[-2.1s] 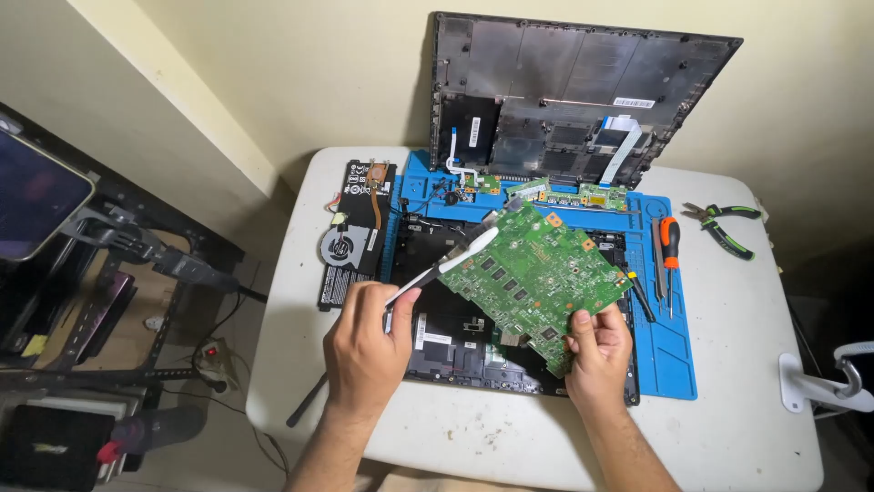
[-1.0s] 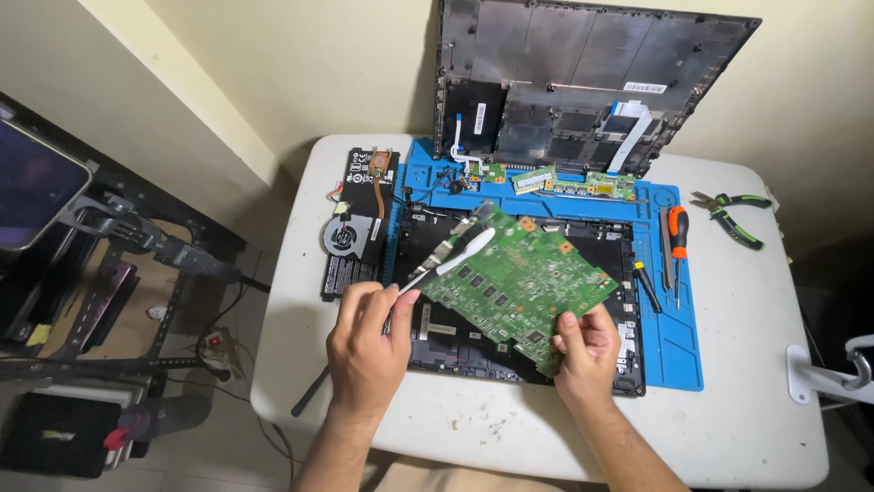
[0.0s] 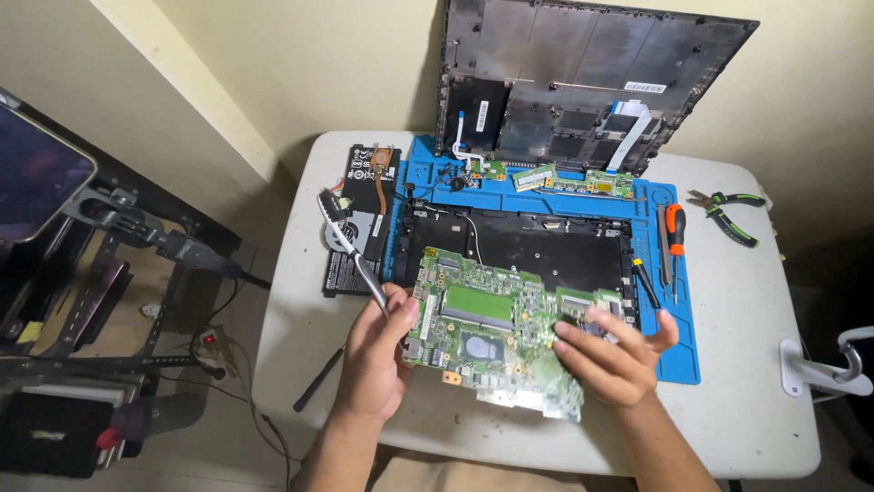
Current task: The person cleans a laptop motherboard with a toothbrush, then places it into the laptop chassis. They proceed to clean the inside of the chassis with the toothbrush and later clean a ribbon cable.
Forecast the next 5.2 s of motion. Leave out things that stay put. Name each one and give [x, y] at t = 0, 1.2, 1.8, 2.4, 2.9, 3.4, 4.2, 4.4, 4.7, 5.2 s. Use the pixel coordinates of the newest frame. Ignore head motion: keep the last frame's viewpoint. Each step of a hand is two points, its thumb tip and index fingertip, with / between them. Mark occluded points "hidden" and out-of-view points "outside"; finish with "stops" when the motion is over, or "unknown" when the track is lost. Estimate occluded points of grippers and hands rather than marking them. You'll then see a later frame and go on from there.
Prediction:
green laptop motherboard: [503, 331] [559, 293] [598, 250] [610, 258] [615, 259] [619, 259] stops
black and white toothbrush: [355, 256] [409, 305] [510, 344] [566, 340] [558, 345] [553, 343] [522, 314] [518, 309] [521, 309] [533, 319]
left hand: [412, 305]/[394, 320] [498, 342]/[484, 347] [493, 357]/[487, 352] [537, 353]/[517, 357] [529, 361]/[512, 370] [522, 363]/[505, 374] [489, 341]/[473, 356] [491, 335]/[476, 349] [494, 333]/[477, 351] [509, 339]/[492, 349]
right hand: [560, 347]/[553, 346] [565, 375]/[516, 252] [658, 292]/[575, 213] [669, 309]/[583, 226] [667, 312]/[593, 224] [658, 313]/[591, 225] [662, 318]/[608, 227] [663, 320]/[601, 225] [668, 316]/[608, 223] [660, 323]/[604, 227]

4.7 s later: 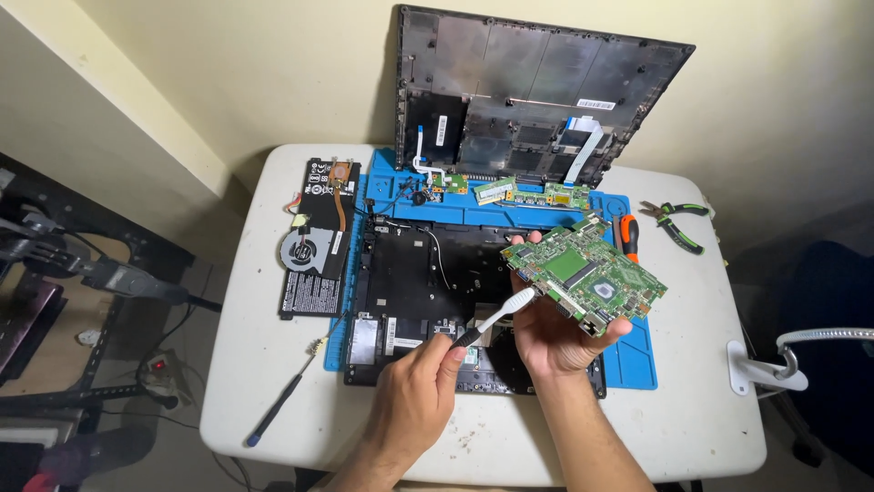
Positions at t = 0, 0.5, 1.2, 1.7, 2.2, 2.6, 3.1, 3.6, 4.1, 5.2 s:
black and white toothbrush: [485, 325] [497, 335] [490, 325] [491, 324] [493, 330] [474, 314] [471, 310] [480, 314] [478, 317] [484, 311]
left hand: [458, 352]/[442, 370] [474, 357]/[457, 368] [472, 350]/[457, 360] [471, 348]/[458, 357] [472, 352]/[459, 362] [458, 343]/[450, 353] [455, 338]/[445, 350] [462, 343]/[452, 354] [460, 345]/[448, 357] [467, 339]/[456, 351]

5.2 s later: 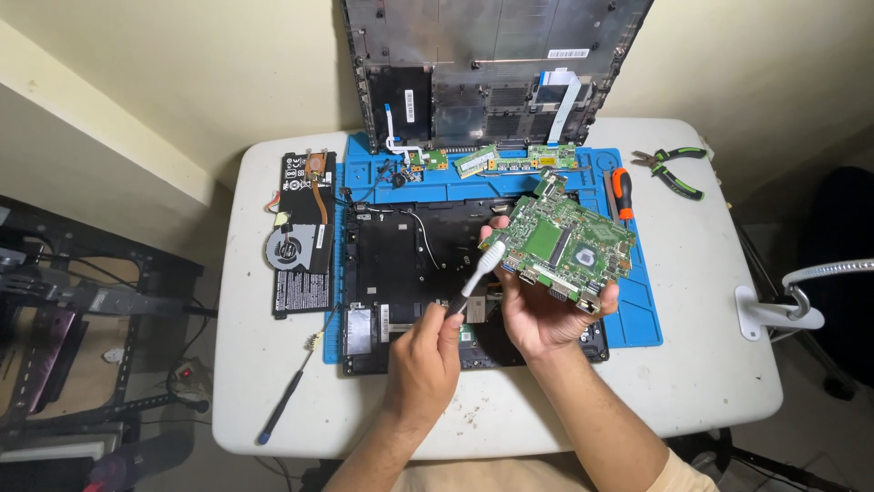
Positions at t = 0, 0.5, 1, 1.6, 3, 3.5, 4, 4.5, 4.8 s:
black and white toothbrush: [468, 288] [480, 295] [481, 299] [479, 301] [496, 311] [505, 326] [533, 336] stops
left hand: [453, 319]/[444, 332] [465, 325]/[456, 333] [465, 328]/[455, 337] [465, 333]/[455, 345] [482, 341]/[474, 347] [490, 350]/[477, 358] [516, 362]/[502, 370] [510, 364]/[496, 379] [514, 371]/[495, 395]
right hand: [615, 287]/[536, 210] [608, 286]/[538, 213] [610, 286]/[543, 207] [611, 284]/[542, 210] [605, 282]/[549, 212] [602, 281]/[542, 209] [600, 285]/[540, 214] [591, 287]/[534, 214] [590, 291]/[532, 217]

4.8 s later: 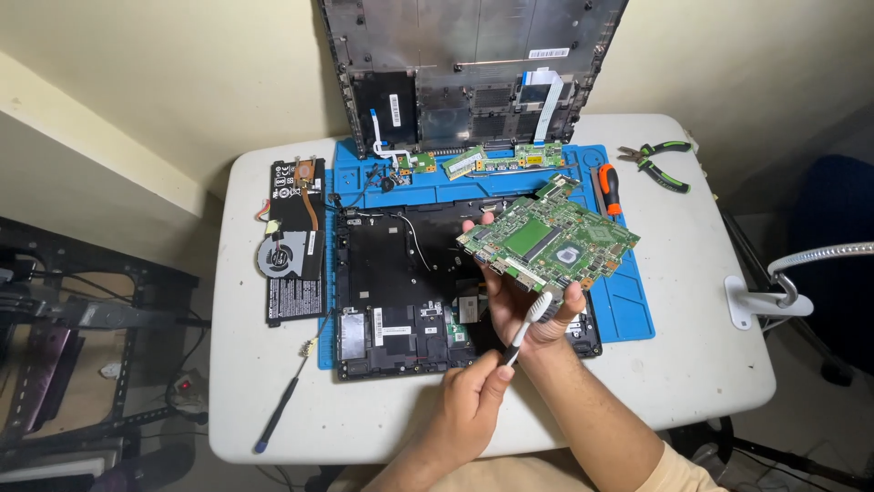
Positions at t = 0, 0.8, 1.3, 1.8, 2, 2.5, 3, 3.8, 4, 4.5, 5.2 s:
black and white toothbrush: [519, 336] [524, 342] [492, 327] [482, 330] [470, 321] [491, 325] [474, 319] [457, 307] [459, 303] [465, 311] [455, 305]
left hand: [506, 368]/[489, 392] [510, 376]/[504, 411] [472, 345]/[461, 350] [464, 357]/[455, 372] [457, 348]/[447, 365] [483, 362]/[475, 394] [462, 345]/[452, 357] [444, 336]/[434, 351] [446, 331]/[435, 345] [456, 341]/[444, 369] [443, 336]/[432, 355]
right hand: [576, 284]/[518, 214] [579, 286]/[514, 214] [564, 288]/[515, 217] [586, 293]/[524, 213] [588, 287]/[524, 210] [591, 291]/[537, 213] [578, 293]/[527, 212] [595, 280]/[513, 211] [595, 282]/[518, 211] [590, 286]/[531, 211] [586, 289]/[517, 214]

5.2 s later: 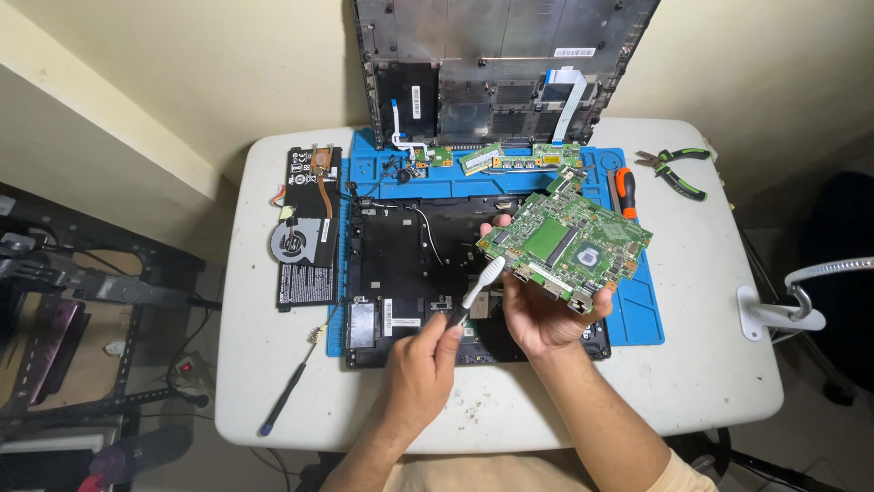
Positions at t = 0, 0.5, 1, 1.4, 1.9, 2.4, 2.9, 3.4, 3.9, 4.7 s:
green laptop motherboard: [565, 242] [559, 243] [570, 243] [567, 256] [559, 263] [554, 264] [550, 263] [541, 269] [542, 268] [514, 285]
black and white toothbrush: [468, 301] [460, 298] [435, 282] [446, 320] [427, 310] [455, 331] [462, 316] [465, 317] [450, 325] [462, 318]
left hand: [455, 330]/[442, 349] [446, 323]/[434, 333] [427, 314]/[418, 334] [427, 343]/[401, 357] [405, 333]/[374, 351] [427, 354]/[394, 383] [427, 350]/[420, 370] [435, 354]/[427, 369] [415, 359]/[404, 368] [432, 354]/[418, 361]
right hand: [606, 290]/[538, 212] [610, 284]/[537, 210] [614, 291]/[559, 208] [563, 339]/[524, 222] [557, 351]/[513, 227] [556, 356]/[511, 230] [540, 353]/[502, 230] [531, 363]/[496, 238] [523, 361]/[490, 238] [504, 384]/[450, 261]

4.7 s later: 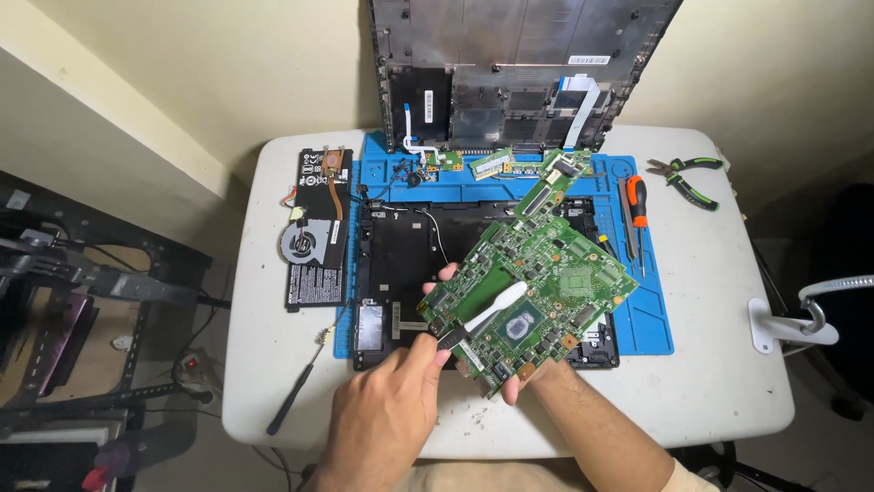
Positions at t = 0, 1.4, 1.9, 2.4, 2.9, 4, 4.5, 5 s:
green laptop motherboard: [527, 292] [556, 269] [519, 290] [495, 286] [557, 267] hidden hidden hidden
black and white toothbrush: [472, 324] [416, 340] [412, 309] [411, 295] [272, 264] [342, 187] [352, 199] [336, 204]
left hand: [442, 358]/[428, 365] [380, 375]/[370, 390] [373, 336]/[366, 344] [375, 316]/[360, 328] [270, 306]/[265, 294] [320, 199]/[326, 193] [335, 203]/[339, 194] [454, 397]/[418, 298]
right hand: [516, 392]/[462, 266] [560, 367]/[509, 232] [568, 360]/[468, 252] [574, 335]/[438, 287] [613, 327]/[497, 239] unknown

